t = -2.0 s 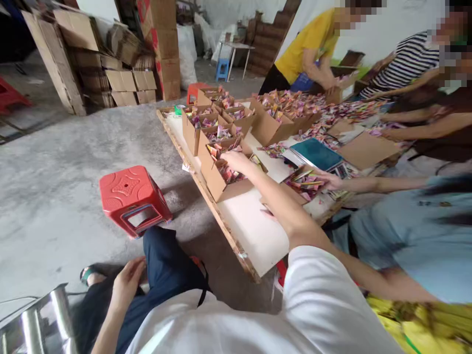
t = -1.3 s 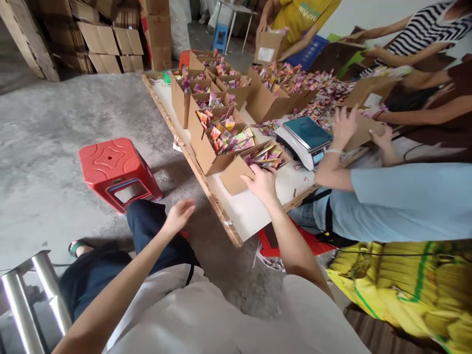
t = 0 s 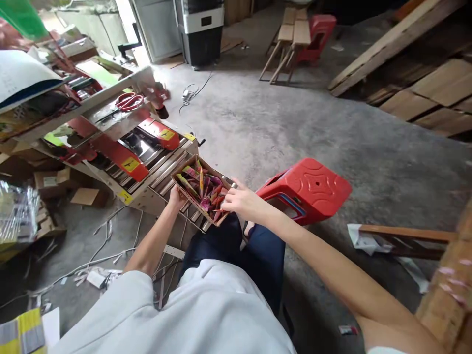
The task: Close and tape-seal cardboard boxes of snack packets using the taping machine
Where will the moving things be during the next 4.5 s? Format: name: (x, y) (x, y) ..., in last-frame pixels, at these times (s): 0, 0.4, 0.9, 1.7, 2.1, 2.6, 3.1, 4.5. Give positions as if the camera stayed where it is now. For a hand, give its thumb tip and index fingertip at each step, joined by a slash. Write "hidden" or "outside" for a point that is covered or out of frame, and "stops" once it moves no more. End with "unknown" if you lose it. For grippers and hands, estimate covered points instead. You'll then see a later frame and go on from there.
cardboard box of snack packets: (203, 190) (197, 175) (205, 181) (206, 182) (190, 171) (169, 149) (150, 144) (158, 170)
black crank handle: (201, 143) (201, 143) (201, 143) (201, 143) (201, 143) (201, 143) (201, 143) (194, 132)
left hand: (186, 178)/(189, 183) (173, 164)/(176, 160) (192, 170)/(191, 180) (185, 166)/(185, 160) (185, 176)/(173, 170) (182, 167)/(168, 151) (163, 154)/(153, 143) (164, 164)/(161, 153)
right hand: (231, 203)/(225, 209) (217, 206)/(208, 180) (197, 191)/(189, 181) (206, 209)/(205, 183) (191, 194)/(189, 173) (226, 161)/(219, 158) (232, 159)/(228, 160) (197, 130)/(197, 131)

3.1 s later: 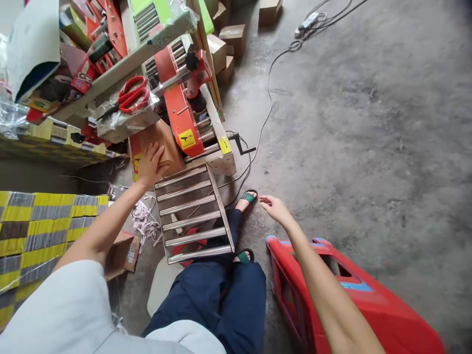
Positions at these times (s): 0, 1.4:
cardboard box of snack packets: (155, 150) (166, 158)
black crank handle: (244, 148) (240, 132)
left hand: (168, 165)/(163, 147) (162, 179)/(166, 163)
right hand: (261, 204)/(257, 199) (245, 130)/(246, 130)

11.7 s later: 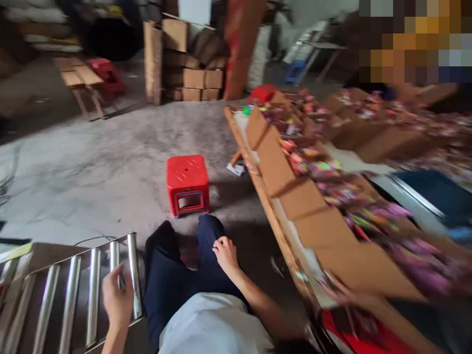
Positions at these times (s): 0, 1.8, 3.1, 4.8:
cardboard box of snack packets: (383, 267) (109, 294) (95, 300) hidden
cardboard box of snack packets: (347, 226) (347, 226) hidden (328, 202)
right hand: (213, 248)/(212, 244) (152, 294)/(158, 297) (80, 282)/(80, 274) (323, 208)/(336, 208)

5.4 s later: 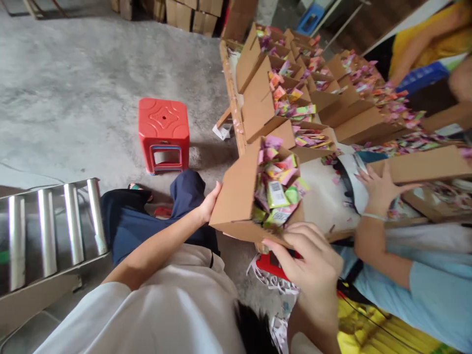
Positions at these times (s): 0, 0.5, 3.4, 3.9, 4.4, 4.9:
cardboard box of snack packets: (258, 195) outside hidden outside hidden hidden
cardboard box of snack packets: hidden hidden (318, 179) (201, 201) outside outside
left hand: (220, 180)/(238, 197) outside unknown
right hand: (271, 237)/(276, 245) (74, 229)/(81, 238) (309, 186)/(322, 197) unknown

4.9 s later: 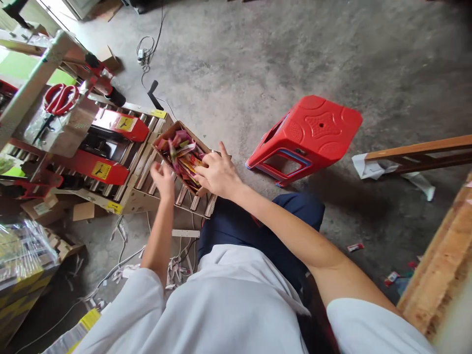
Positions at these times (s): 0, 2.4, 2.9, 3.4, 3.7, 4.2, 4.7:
cardboard box of snack packets: hidden outside outside (201, 169) (184, 170) (189, 165) (191, 165)
right hand: (194, 175)/(192, 165) outside unknown

